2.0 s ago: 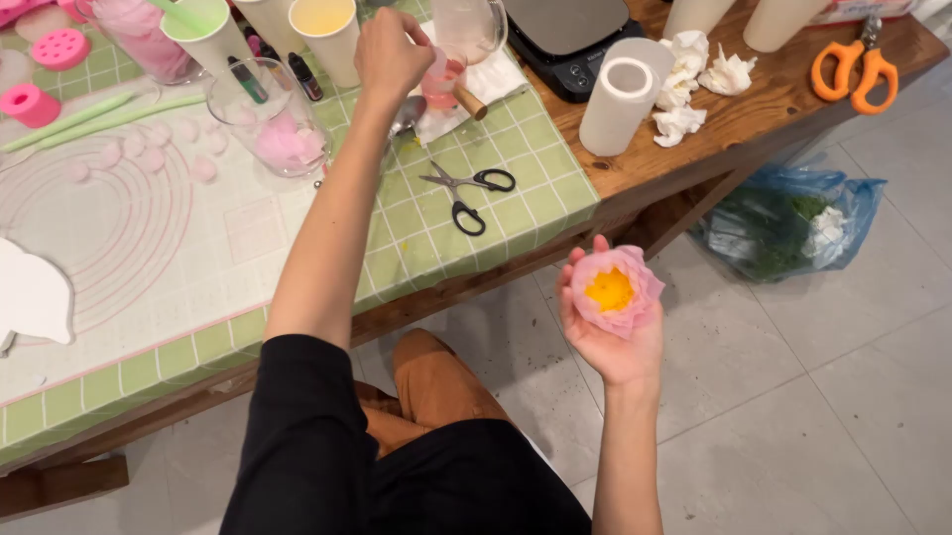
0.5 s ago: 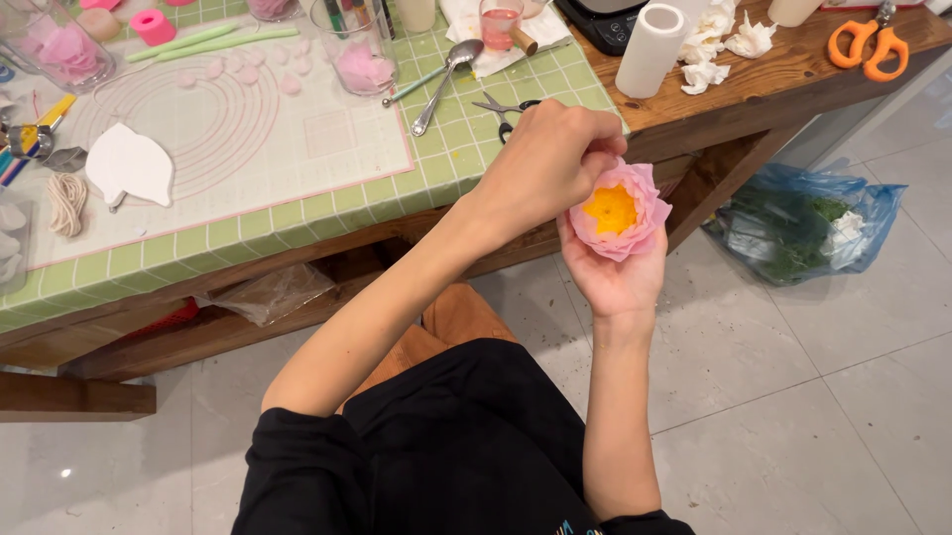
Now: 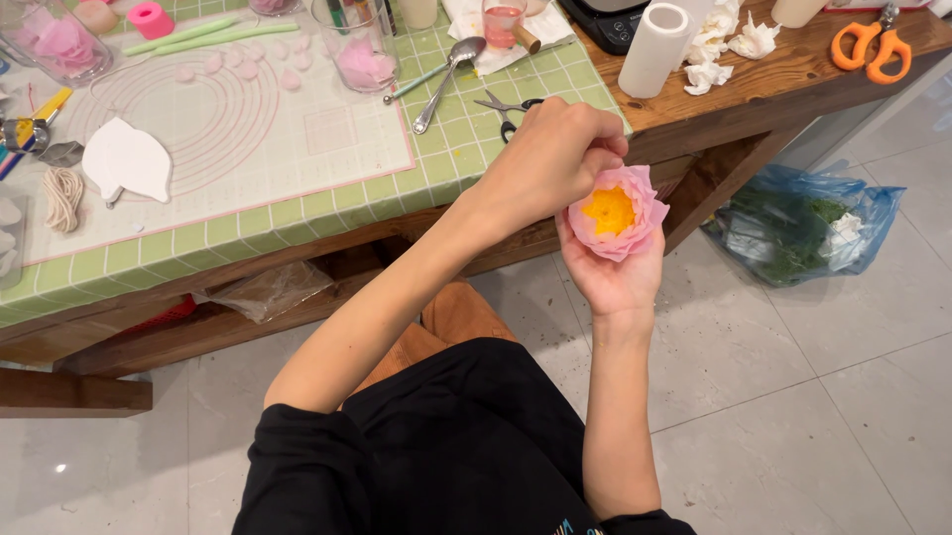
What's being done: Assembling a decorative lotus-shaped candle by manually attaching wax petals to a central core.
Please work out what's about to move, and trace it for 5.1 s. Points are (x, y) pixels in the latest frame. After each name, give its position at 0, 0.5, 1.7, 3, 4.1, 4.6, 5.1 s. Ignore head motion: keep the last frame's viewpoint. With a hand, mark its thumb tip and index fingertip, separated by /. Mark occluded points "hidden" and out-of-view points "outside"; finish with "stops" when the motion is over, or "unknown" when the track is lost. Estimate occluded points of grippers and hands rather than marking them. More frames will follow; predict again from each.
left hand: (605, 152)/(614, 149) (597, 155)/(608, 152) (574, 163)/(589, 140) (584, 176)/(580, 172) (579, 165)/(576, 152) (598, 180)/(601, 173) (597, 163)/(599, 156)
right hand: (647, 192)/(618, 168) (644, 190)/(611, 167) (633, 192)/(602, 167) (630, 199)/(598, 179) stops

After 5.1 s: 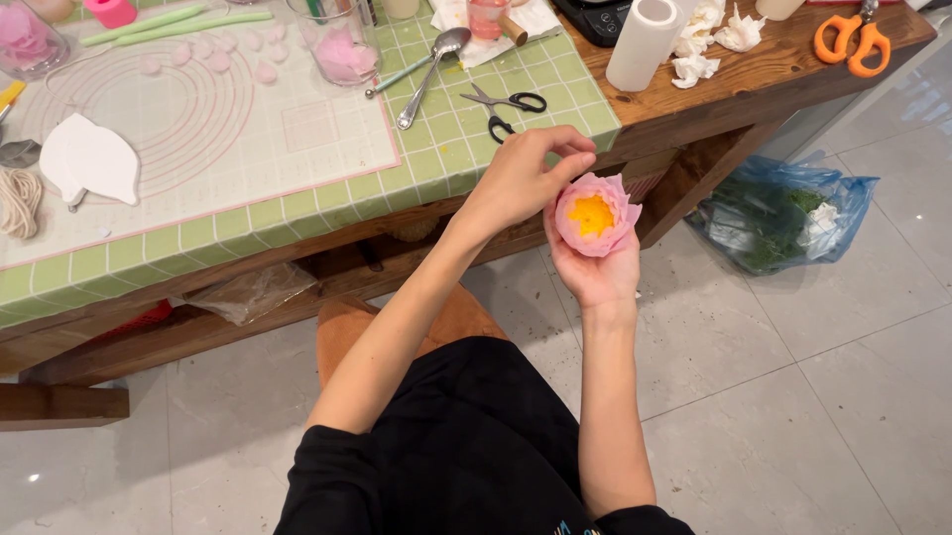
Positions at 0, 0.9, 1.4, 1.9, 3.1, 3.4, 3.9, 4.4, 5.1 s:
left hand: (589, 159)/(590, 151) (594, 200)/(599, 166) (574, 178)/(585, 156) (584, 197)/(594, 176) (604, 196)/(620, 168) (619, 194)/(632, 189) (614, 196)/(631, 186) (570, 168)/(588, 151) (584, 224)/(587, 197)
right hand: (618, 197)/(593, 179) (623, 198)/(583, 175) (620, 201)/(576, 181) (627, 198)/(595, 189) (624, 205)/(595, 188) (623, 206)/(592, 183) (623, 206)/(590, 185) (625, 200)/(586, 186) (650, 205)/(619, 179)

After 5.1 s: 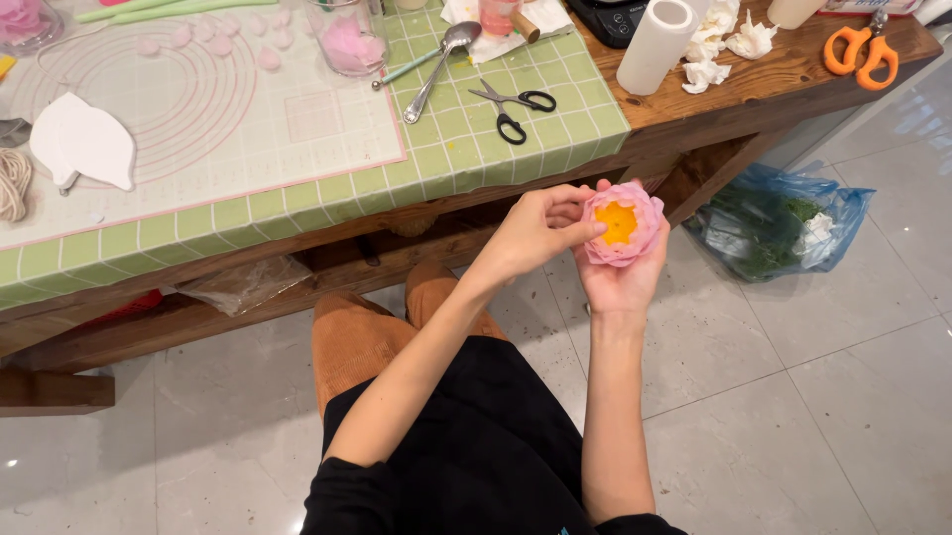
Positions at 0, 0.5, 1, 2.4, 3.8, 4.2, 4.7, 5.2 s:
pink lotus candle with yellow core: (620, 224) (605, 233) (606, 248) (618, 246) (625, 228) (621, 227) (616, 234) (626, 229)
pale pink wax petal: hidden hidden hidden hidden hidden hidden (478, 0) (504, 7)
left hand: (599, 224)/(601, 197) (550, 184)/(567, 137) outside (356, 44)/(343, 41) unknown
right hand: (664, 207)/(633, 180) (648, 198)/(617, 177) (624, 217)/(614, 203) (631, 225)/(621, 205) (652, 207)/(617, 186) (648, 208)/(609, 191) (641, 213)/(601, 199) (661, 207)/(604, 185)

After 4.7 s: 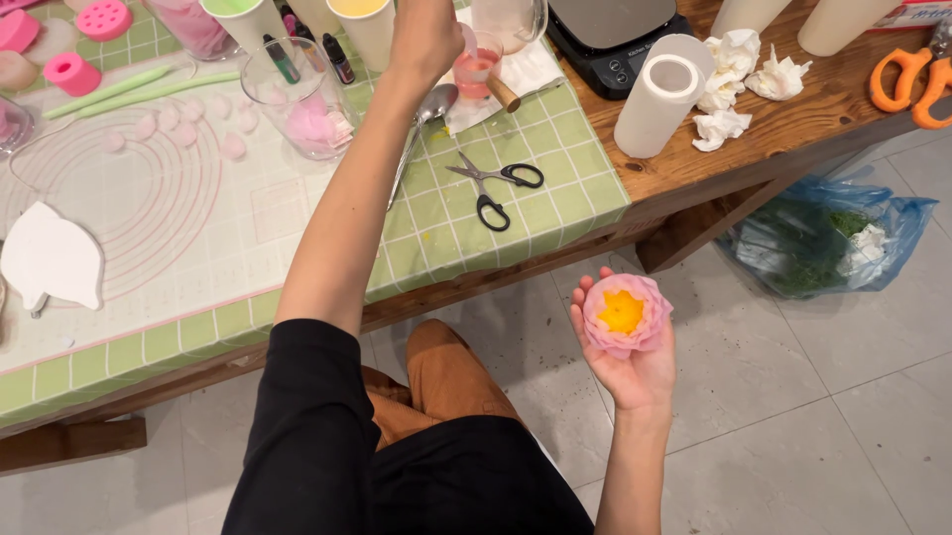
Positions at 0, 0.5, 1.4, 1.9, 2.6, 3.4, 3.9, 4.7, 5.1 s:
pink lotus candle with yellow core: (625, 314) (633, 317) (625, 330) (613, 330) (602, 330) (630, 324) (622, 322) (607, 311) (605, 313)
pale pink wax petal: (467, 40) (491, 58) (504, 159) (507, 178) (512, 196) hidden hidden hidden hidden
left hand: (446, 25)/(452, 6) (470, 56)/(479, 36) (495, 151)/(487, 154) (493, 176)/(492, 173) (487, 200)/(495, 201) (456, 41)/(459, 24) (332, 39)/(335, 35) (320, 127)/(323, 118) (294, 52)/(287, 43)
right hand: (654, 290)/(607, 272) (674, 295)/(608, 266) (664, 303)/(594, 272) (652, 303)/(580, 272) (635, 300)/(568, 273) (663, 301)/(605, 276) (649, 298)/(596, 275) (630, 288)/(582, 268) (627, 290)/(578, 269)

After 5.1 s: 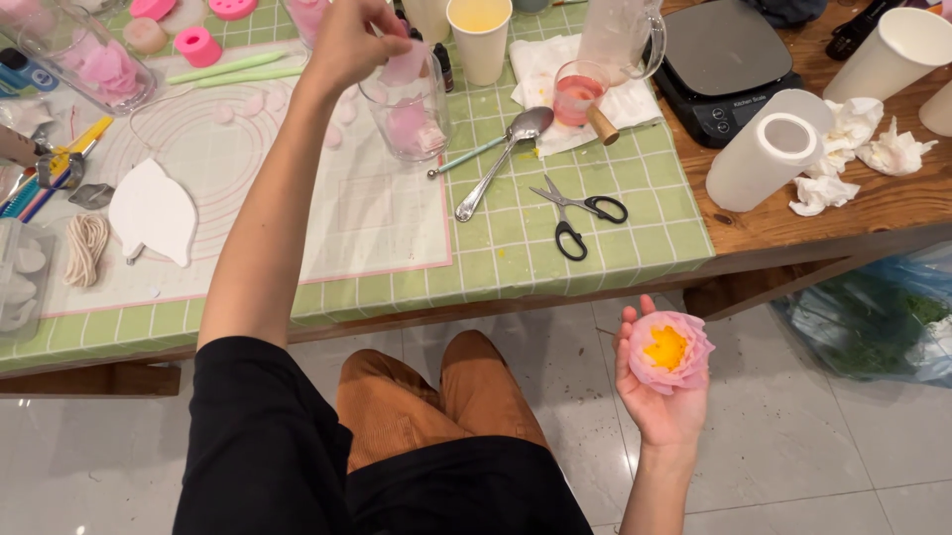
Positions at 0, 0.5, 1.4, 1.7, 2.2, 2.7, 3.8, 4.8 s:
pink lotus candle with yellow core: (669, 351) (674, 352) (673, 345) (672, 346) (686, 350) (694, 361) (679, 396) (684, 418)
pale pink wax petal: (403, 62) (404, 66) (442, 46) (572, 48) (576, 77) (578, 74) (676, 360) (686, 430)
left hand: (404, 44)/(399, 35) (387, 45)/(395, 32) (432, 26)/(433, 18) (562, 33)/(562, 19) (563, 57)/(569, 52) (578, 61)/(572, 49) (678, 337)/(673, 335) (688, 424)/(682, 413)
right hand: (697, 332)/(647, 301) (702, 333)/(651, 302) (706, 327)/(653, 296) (708, 328)/(663, 300) (722, 333)/(679, 305) (739, 345)/(684, 307) (750, 387)/(671, 334) (743, 391)/(688, 365)

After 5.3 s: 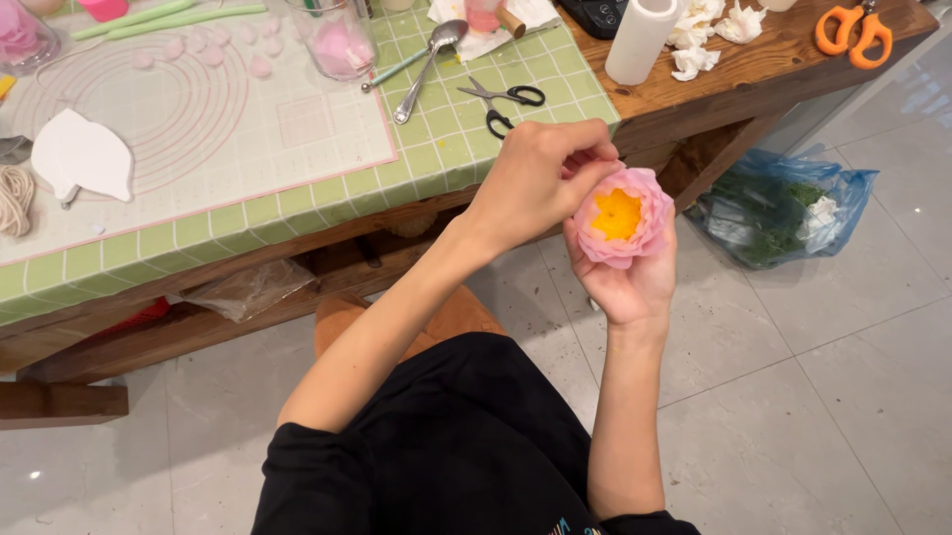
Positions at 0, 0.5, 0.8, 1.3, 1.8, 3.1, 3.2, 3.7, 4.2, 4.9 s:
left hand: (613, 165)/(604, 156) (606, 162)/(600, 155) (603, 139)/(609, 134) (601, 160)/(600, 154) (593, 161)/(594, 158) (597, 208)/(604, 173) (596, 208)/(604, 173) (592, 203)/(600, 172) (583, 203)/(598, 180) (579, 198)/(583, 187)
right hand: (668, 192)/(619, 173) (663, 189)/(618, 171) (664, 186)/(601, 163) (657, 187)/(606, 169) (649, 191)/(599, 171) (652, 199)/(609, 185) stops

